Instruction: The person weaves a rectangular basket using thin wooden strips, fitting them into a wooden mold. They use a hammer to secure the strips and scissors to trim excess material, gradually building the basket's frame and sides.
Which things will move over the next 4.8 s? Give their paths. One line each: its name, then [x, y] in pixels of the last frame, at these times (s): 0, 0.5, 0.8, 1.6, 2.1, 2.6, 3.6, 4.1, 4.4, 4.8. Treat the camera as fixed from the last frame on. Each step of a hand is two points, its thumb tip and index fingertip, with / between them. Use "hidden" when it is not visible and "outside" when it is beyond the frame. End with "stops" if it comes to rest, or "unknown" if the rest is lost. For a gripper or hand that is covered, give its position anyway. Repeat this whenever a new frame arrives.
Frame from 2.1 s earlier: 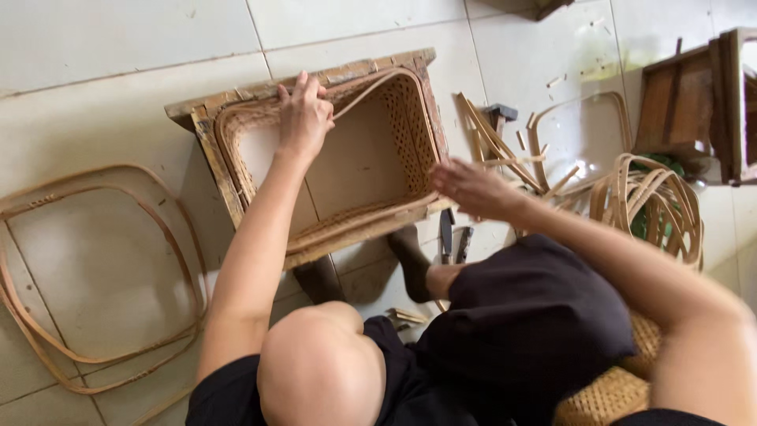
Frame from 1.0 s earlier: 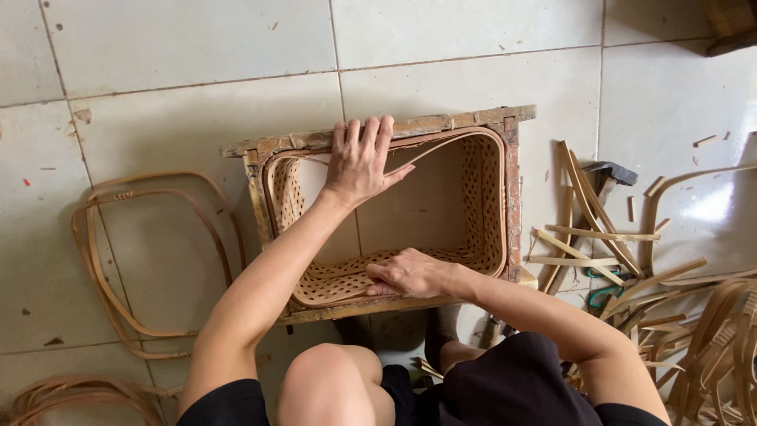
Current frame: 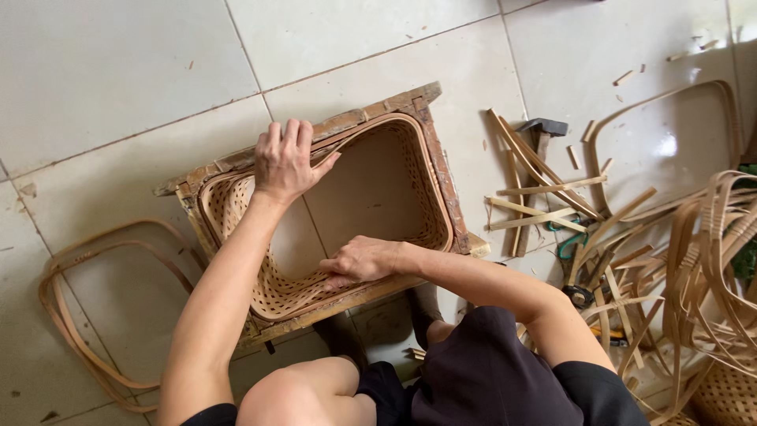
wooden mold with woven basket: [325, 215] [325, 224] [320, 200] stops
green-handled scissors: [570, 239] [570, 239] [568, 233] [564, 218] [530, 228] [601, 283] [397, 107] [388, 109] [384, 110] [372, 111]
left hand: [339, 153]/[302, 129] [334, 158]/[298, 132] [317, 179]/[305, 167] [354, 197]/[350, 190] [322, 164]/[306, 139] [320, 158]/[313, 145] [319, 175]/[328, 154] [322, 177]/[329, 153] stops
right hand: [327, 290]/[324, 271] [327, 293]/[329, 274] [541, 176]/[536, 179] [556, 217]/[581, 210] [525, 234]/[543, 220] [593, 286]/[595, 280] [410, 121]/[415, 79] [396, 120]/[390, 84] [392, 114]/[397, 89] [376, 118]/[373, 89]

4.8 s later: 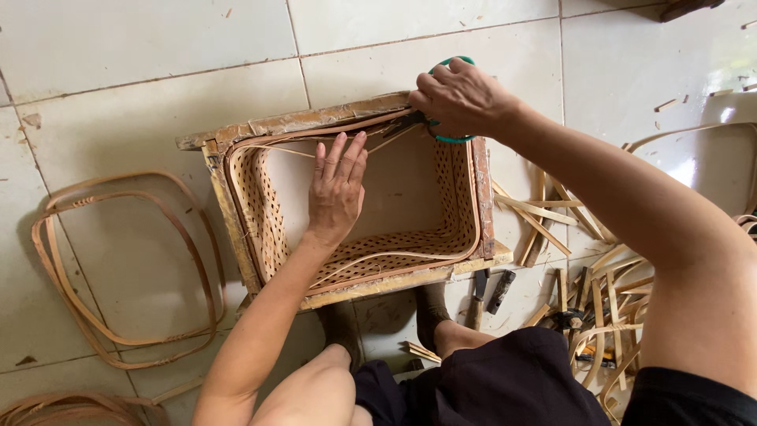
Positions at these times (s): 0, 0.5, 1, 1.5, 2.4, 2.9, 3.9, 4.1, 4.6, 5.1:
green-handled scissors: [428, 116] [423, 116] [416, 121] [404, 124] [386, 125] [383, 132] [377, 128] [377, 128] [360, 130] [346, 133]
left hand: [352, 176]/[365, 148] [349, 174]/[364, 148] [352, 177]/[362, 150] [351, 177]/[361, 148] [352, 180]/[360, 151] [354, 180]/[360, 154] [356, 184]/[357, 171] stops
right hand: [425, 121]/[428, 90] [421, 108]/[421, 90] [411, 116]/[423, 101] [402, 122]/[411, 104] [393, 139]/[397, 99] [388, 140]/[390, 113] [388, 139]/[388, 106] [387, 119]/[386, 104] [366, 122]/[375, 112] [349, 133]/[360, 115]

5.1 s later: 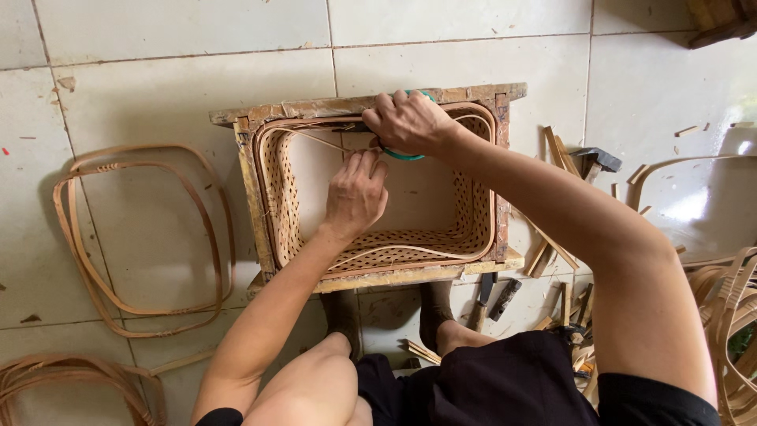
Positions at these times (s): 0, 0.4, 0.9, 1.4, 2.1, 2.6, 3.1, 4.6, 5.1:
green-handled scissors: [371, 127] [371, 124] [373, 122] [546, 130] [541, 140] stops
left hand: [375, 182]/[377, 169] [374, 182]/[378, 168] [374, 178]/[377, 167] [385, 131]/[380, 130] [398, 256]/[403, 245] [408, 285]/[394, 241] [404, 283]/[401, 249] [413, 119]/[386, 83] [409, 124]/[386, 73]
right hand: [375, 127]/[387, 110] [377, 117]/[379, 105] [374, 112]/[379, 102] [538, 136]/[558, 127] [497, 244]/[477, 244] [462, 236]/[467, 230] [265, 207]/[279, 207] [280, 196]/[282, 189] [302, 207]/[295, 185]

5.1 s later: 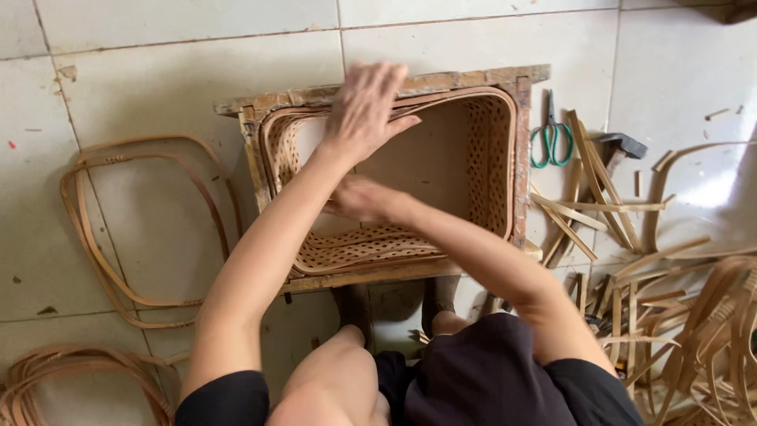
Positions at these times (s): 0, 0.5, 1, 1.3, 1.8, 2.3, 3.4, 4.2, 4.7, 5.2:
wooden mold with woven basket: [390, 181] [387, 187] [385, 130] [354, 134] [389, 159] [394, 145] [366, 172] [366, 172] [366, 172] [378, 183]
thin pale bamboo strip: hidden [623, 205] [623, 205] [623, 205] [587, 194] hidden [447, 125] [425, 135] [425, 143] [417, 138]
left hand: [422, 117]/[398, 63] [413, 288]/[415, 244] [387, 257]/[418, 211] [437, 262]/[426, 229] [445, 287]/[429, 271] [463, 236]/[458, 222] [477, 220]/[477, 211] [452, 191]/[453, 190] [456, 178]/[458, 179] [444, 271]/[442, 256]
right hand: [310, 203]/[304, 180] [521, 271]/[524, 246] [478, 279]/[483, 259] [635, 243]/[630, 235] [608, 243]/[615, 237] [669, 304]/[669, 297] [395, 97]/[400, 92] [367, 94]/[362, 87] [342, 112]/[327, 75] [647, 173]/[648, 162]

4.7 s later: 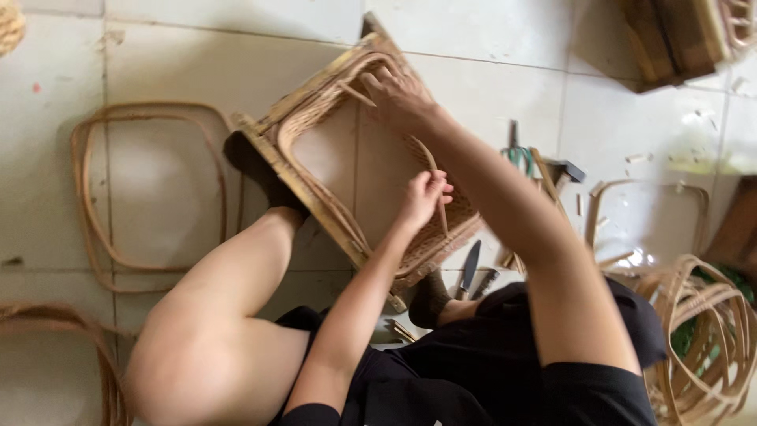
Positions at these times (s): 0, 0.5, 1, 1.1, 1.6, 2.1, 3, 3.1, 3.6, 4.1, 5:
wooden mold with woven basket: [376, 166] [381, 169] [394, 172] [394, 164] [389, 160] [373, 166] [373, 166] [373, 166] [373, 166] [399, 176] [430, 162]
thin pale bamboo strip: [549, 189] [549, 189] [549, 189] [549, 189] [559, 179] [419, 152] [397, 170] [397, 170] [390, 167] [426, 154] [426, 154]
left hand: [440, 180]/[441, 182] [428, 257]/[425, 247] [433, 260]/[432, 239] [434, 262]/[438, 242] [442, 251]/[438, 232] [446, 209]/[450, 195] [425, 200]/[424, 197] [422, 199]/[418, 196] [420, 197]/[416, 198] [404, 171]/[403, 167] [357, 244]/[362, 194]
right hand: [363, 103]/[360, 69] [581, 193]/[581, 185] [557, 180]/[558, 175] [560, 168]/[561, 163] [559, 179]/[563, 174] [407, 122]/[412, 126] [366, 109]/[363, 91] [356, 127]/[359, 101] [357, 118]/[355, 109] [399, 300]/[404, 271] [529, 177]/[533, 148]

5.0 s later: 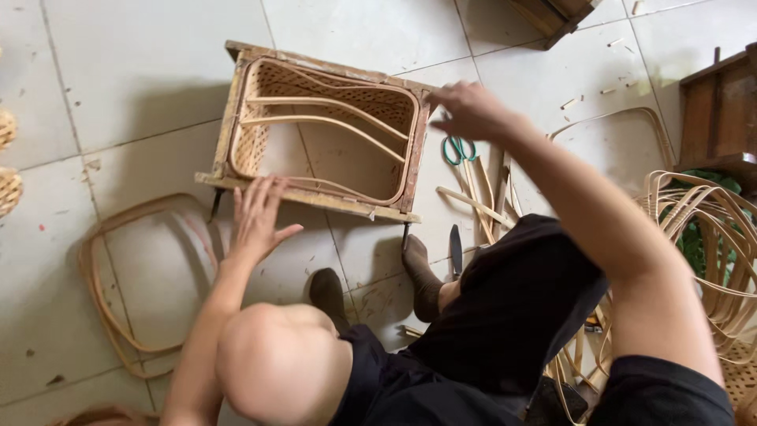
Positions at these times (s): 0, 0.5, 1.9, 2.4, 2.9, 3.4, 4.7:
wooden mold with woven basket: [329, 136] [332, 136] [341, 163] stops
hammer with wooden handle: [505, 178] [522, 154] [450, 136] [453, 103] [359, 92] [265, 141] [453, 128]
left hand: [299, 226]/[283, 179] [329, 220]/[328, 185] [376, 232]/[371, 199] [378, 237]/[371, 203] [380, 237]/[370, 207] [379, 238]/[368, 209] [367, 216]/[360, 184]
right hand: [433, 129]/[428, 105] [511, 170]/[529, 160] [454, 143]/[456, 134] [454, 116]/[455, 116] [369, 103]/[362, 96] [285, 152]/[277, 137] [451, 140]/[463, 130]

